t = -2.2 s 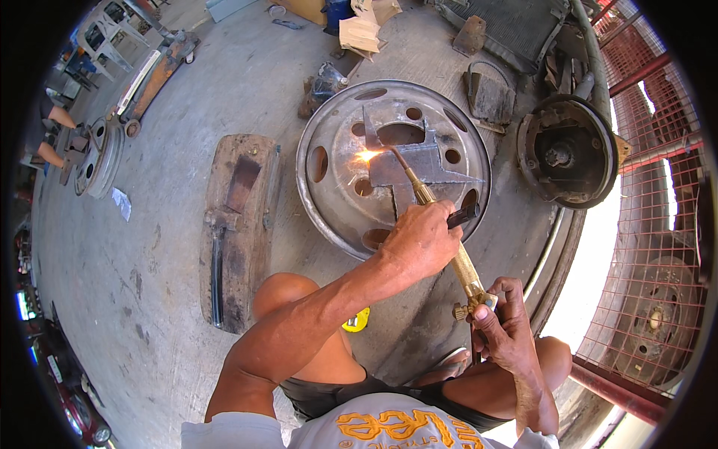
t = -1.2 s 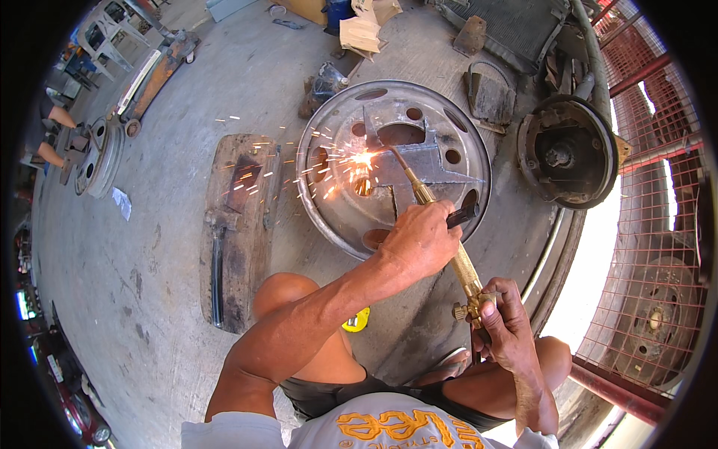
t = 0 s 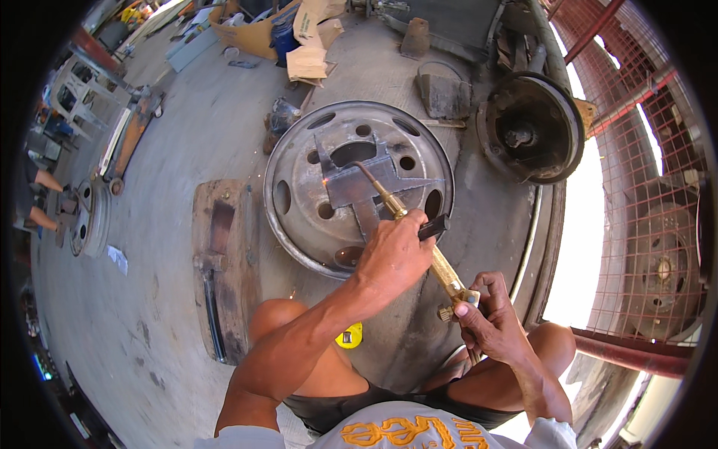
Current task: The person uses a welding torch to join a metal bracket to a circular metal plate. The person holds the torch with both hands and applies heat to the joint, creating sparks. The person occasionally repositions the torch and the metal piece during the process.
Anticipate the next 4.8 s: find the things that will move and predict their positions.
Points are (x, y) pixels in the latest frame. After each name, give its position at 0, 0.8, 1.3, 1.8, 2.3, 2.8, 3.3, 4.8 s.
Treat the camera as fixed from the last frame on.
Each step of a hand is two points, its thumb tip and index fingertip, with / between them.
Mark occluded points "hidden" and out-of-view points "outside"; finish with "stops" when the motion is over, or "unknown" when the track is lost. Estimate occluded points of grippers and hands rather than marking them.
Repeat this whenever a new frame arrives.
brass gas torch: (426, 245) (479, 216) (477, 228) (497, 217) (532, 236) (524, 230) (522, 240) (460, 235)
flat steel bracket with prongs: (362, 185) (362, 185) (362, 185) (362, 185) (362, 185) (361, 185) (352, 196) (366, 193)
black lighter: (434, 227) (485, 251) (479, 241) (489, 258) (519, 302) (513, 302) (510, 303) (455, 236)
left hand: (425, 235)/(423, 223) (489, 235)/(489, 197) (491, 232)/(495, 221) (509, 239)/(513, 223) (532, 280)/(544, 264) (520, 282)/(537, 264) (519, 286)/(534, 270) (471, 232)/(476, 227)
right hand: (457, 304)/(472, 291) (484, 315)/(513, 275) (480, 327)/(490, 287) (478, 328)/(484, 288) (460, 283)/(465, 269) (369, 263)/(404, 250) (400, 252)/(414, 239) (453, 331)/(473, 286)

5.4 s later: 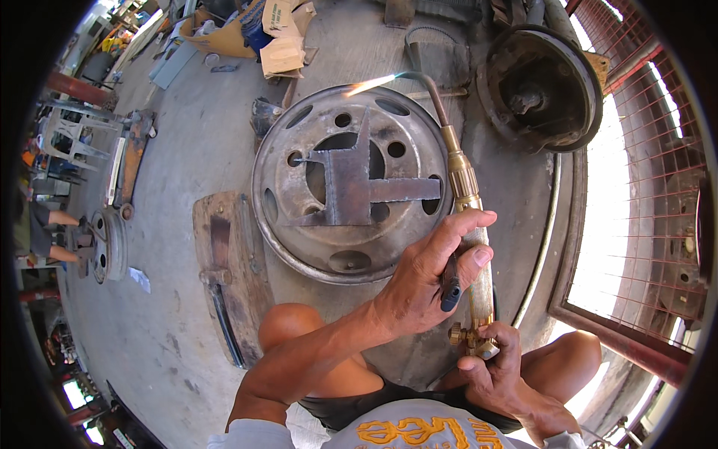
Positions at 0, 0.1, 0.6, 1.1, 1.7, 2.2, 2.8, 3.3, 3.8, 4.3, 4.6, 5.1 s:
brass gas torch: (470, 216) (469, 210) (448, 228) (438, 247) stops
black lighter: (450, 286) (449, 289) (448, 261) (442, 252) (440, 248) stops
left hand: (483, 257)/(484, 218) (482, 258)/(480, 210) (462, 243)/(447, 199) (449, 248)/(436, 211) stops
right hand: (449, 368)/(480, 331) (450, 369)/(481, 334) (455, 355)/(478, 324) (455, 341)/(470, 323) stops

